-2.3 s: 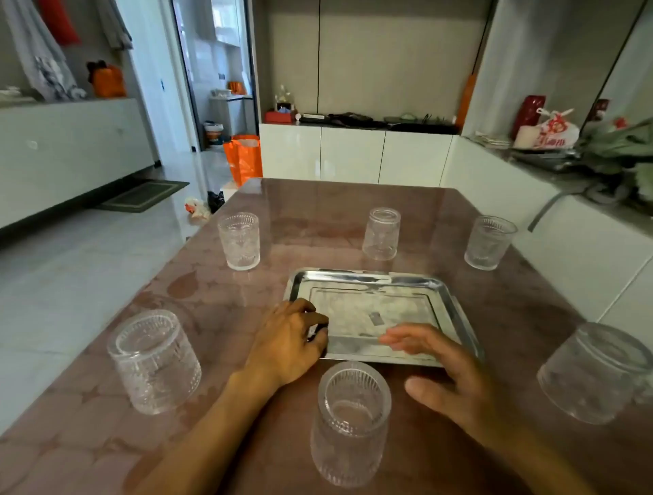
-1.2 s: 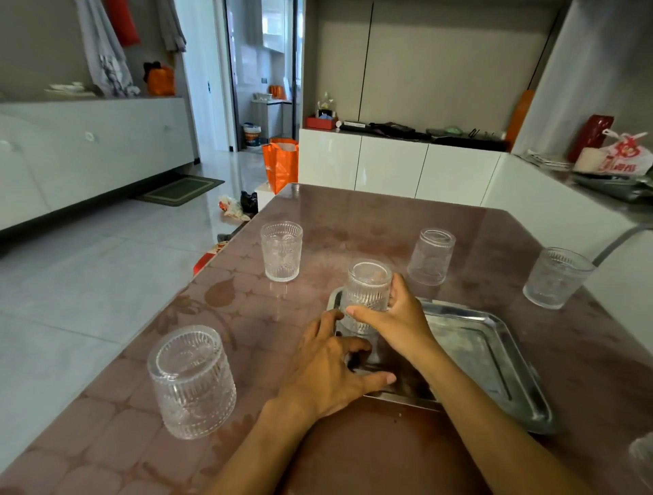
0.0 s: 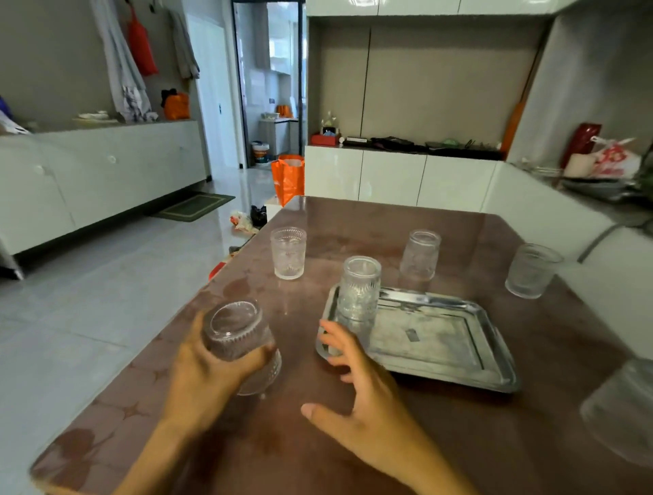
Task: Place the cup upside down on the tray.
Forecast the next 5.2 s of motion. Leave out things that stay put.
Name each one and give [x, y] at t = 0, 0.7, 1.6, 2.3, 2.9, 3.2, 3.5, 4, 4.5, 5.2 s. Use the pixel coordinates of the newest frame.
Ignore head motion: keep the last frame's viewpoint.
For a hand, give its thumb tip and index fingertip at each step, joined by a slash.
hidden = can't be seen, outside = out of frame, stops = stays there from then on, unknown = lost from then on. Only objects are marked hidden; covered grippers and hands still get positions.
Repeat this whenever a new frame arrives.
clear ribbed glass cup: [243, 347] [415, 286] [401, 288] stops
clear ribbed glass cup: [622, 411] [622, 411] [622, 411] [555, 327] [442, 297] stops
clear ribbed glass cup: [289, 253] [289, 253] [289, 253] [289, 253] [289, 253] [289, 253] [289, 253] [285, 254] [335, 292] [355, 321]
left hand: [292, 355]/[254, 303] [347, 329]/[325, 303] [348, 330]/[335, 306] [346, 335]/[335, 305] [333, 331]/[331, 300] [335, 333]/[335, 309] [295, 271]/[283, 261] [308, 267]/[280, 256] [342, 292]/[317, 253] [372, 300]/[362, 286]
right hand: [298, 412]/[317, 323] [394, 301]/[421, 270] [551, 347]/[613, 313] [518, 345]/[580, 289] [421, 314]/[453, 268] [423, 321]/[445, 293] [395, 374]/[402, 368] [392, 371]/[398, 365] [397, 364]/[402, 358] [401, 369]/[406, 362]

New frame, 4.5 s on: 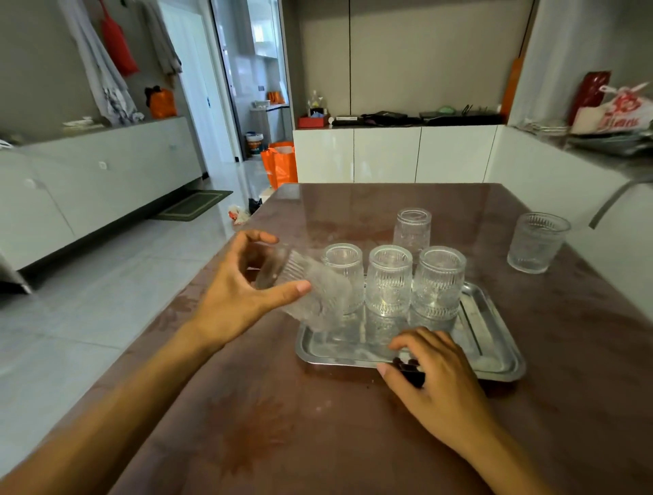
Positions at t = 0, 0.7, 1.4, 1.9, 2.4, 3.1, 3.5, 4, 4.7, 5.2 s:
clear ribbed glass cup: [304, 289] [334, 318] stops
clear ribbed glass cup: [412, 232] [412, 232] [408, 235] [434, 172] [388, 318] stops
clear ribbed glass cup: [537, 243] [537, 243] [537, 243] [537, 243] [537, 243] [537, 243] [534, 242] [544, 195] [443, 320] [447, 321]
left hand: [306, 290]/[280, 246] [347, 295]/[338, 279] [300, 293]/[307, 289] [308, 299]/[314, 299] [312, 303]/[318, 299] [298, 302]/[301, 294] [286, 297]/[292, 290] [300, 298]/[310, 294] [298, 300]/[309, 296] [319, 352]/[322, 264]
right hand: [379, 365]/[387, 356] [385, 371]/[391, 361] [395, 228]/[408, 209] [418, 165]/[443, 139] [362, 312]/[380, 280] [528, 247]/[582, 226] [507, 254]/[555, 235] [551, 206]/[572, 169] [427, 328]/[445, 283] [459, 360]/[453, 267]

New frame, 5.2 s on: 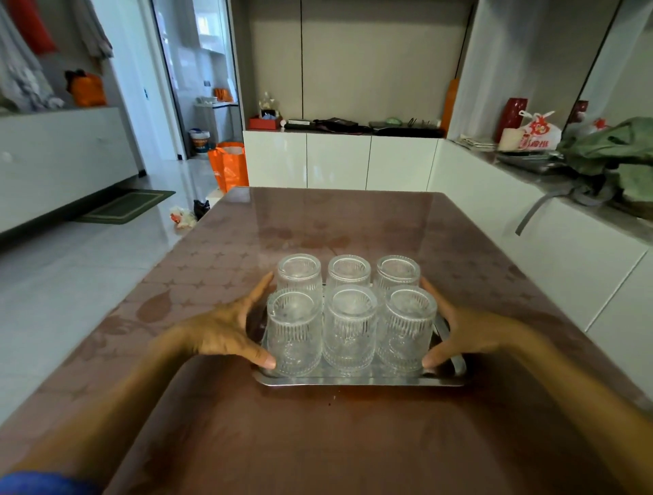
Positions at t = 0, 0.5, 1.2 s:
left hand: [278, 371]/[279, 275] [283, 365]/[285, 280] [309, 300]/[309, 255]
right hand: [417, 367]/[408, 275] [421, 367]/[402, 281] [345, 298]/[335, 262]

